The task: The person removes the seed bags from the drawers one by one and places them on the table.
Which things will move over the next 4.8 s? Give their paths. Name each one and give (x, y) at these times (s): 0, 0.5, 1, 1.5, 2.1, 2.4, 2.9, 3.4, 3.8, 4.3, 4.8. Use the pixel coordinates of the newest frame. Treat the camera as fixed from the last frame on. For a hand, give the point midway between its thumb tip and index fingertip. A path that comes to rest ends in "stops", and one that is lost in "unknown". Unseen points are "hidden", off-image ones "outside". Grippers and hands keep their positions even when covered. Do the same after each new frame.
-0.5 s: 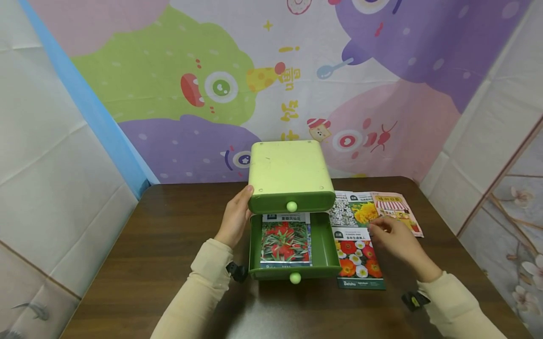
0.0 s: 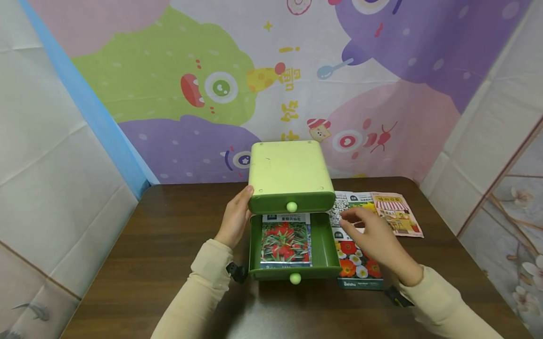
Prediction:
right hand: (333, 218) (298, 232) (288, 237) (287, 240) (283, 239) (281, 239) (284, 233) (289, 223) (294, 220) (294, 227) (294, 237)

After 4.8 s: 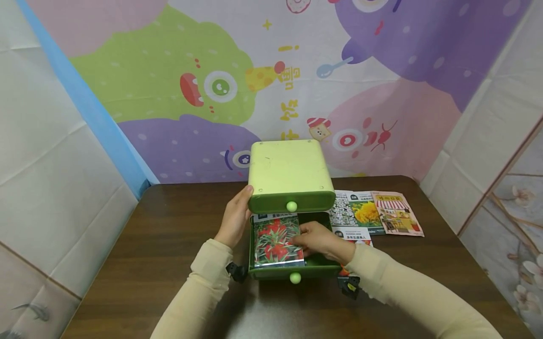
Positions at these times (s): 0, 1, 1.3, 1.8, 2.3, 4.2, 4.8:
red flower seed packet: (277, 239) (284, 234) (290, 236) (301, 246) (324, 256) hidden (394, 256)
right hand: (294, 236) (298, 228) (307, 229) (319, 236) (332, 245) unknown

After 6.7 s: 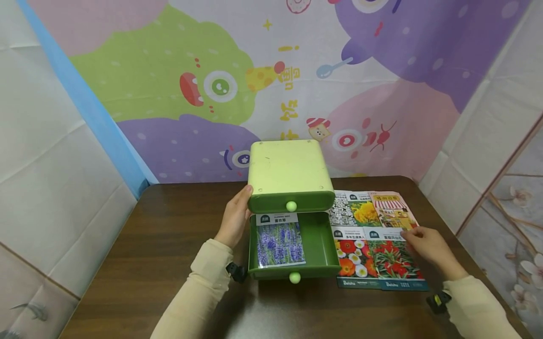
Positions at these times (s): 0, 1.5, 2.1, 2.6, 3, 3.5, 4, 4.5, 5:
right hand: (394, 234) (288, 237) (288, 233) (287, 228) (289, 224) (290, 224) (290, 223) (291, 224) (295, 227)

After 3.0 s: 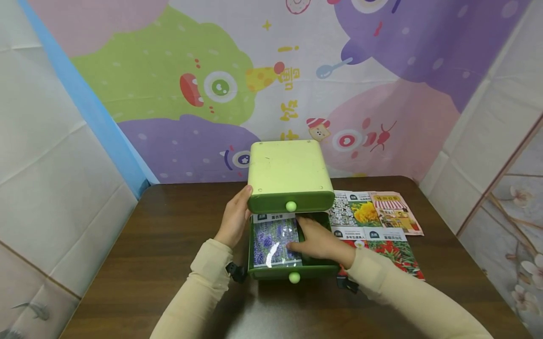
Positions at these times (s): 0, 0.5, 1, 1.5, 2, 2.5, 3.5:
lavender seed packet: (277, 241) (277, 240) (276, 239) (277, 238) (280, 236) (288, 236) (313, 252)
right hand: (289, 225) (290, 224) (290, 223) (291, 224) (295, 227) (306, 228) (323, 236)

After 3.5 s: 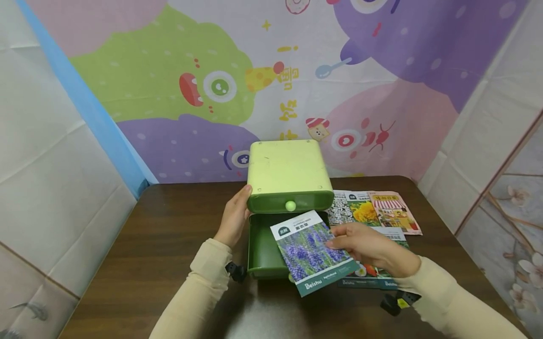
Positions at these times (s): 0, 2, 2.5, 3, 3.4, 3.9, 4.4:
lavender seed packet: (312, 251) hidden (425, 249) stops

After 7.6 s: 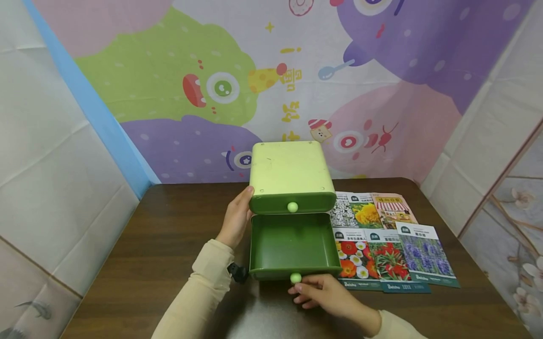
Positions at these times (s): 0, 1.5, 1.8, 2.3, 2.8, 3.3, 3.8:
green plastic drawer: (294, 248) (293, 243) (293, 238) (293, 231) (292, 227) stops
right hand: (290, 279) (289, 263) (288, 252) (287, 237) (286, 228) (285, 226) unknown

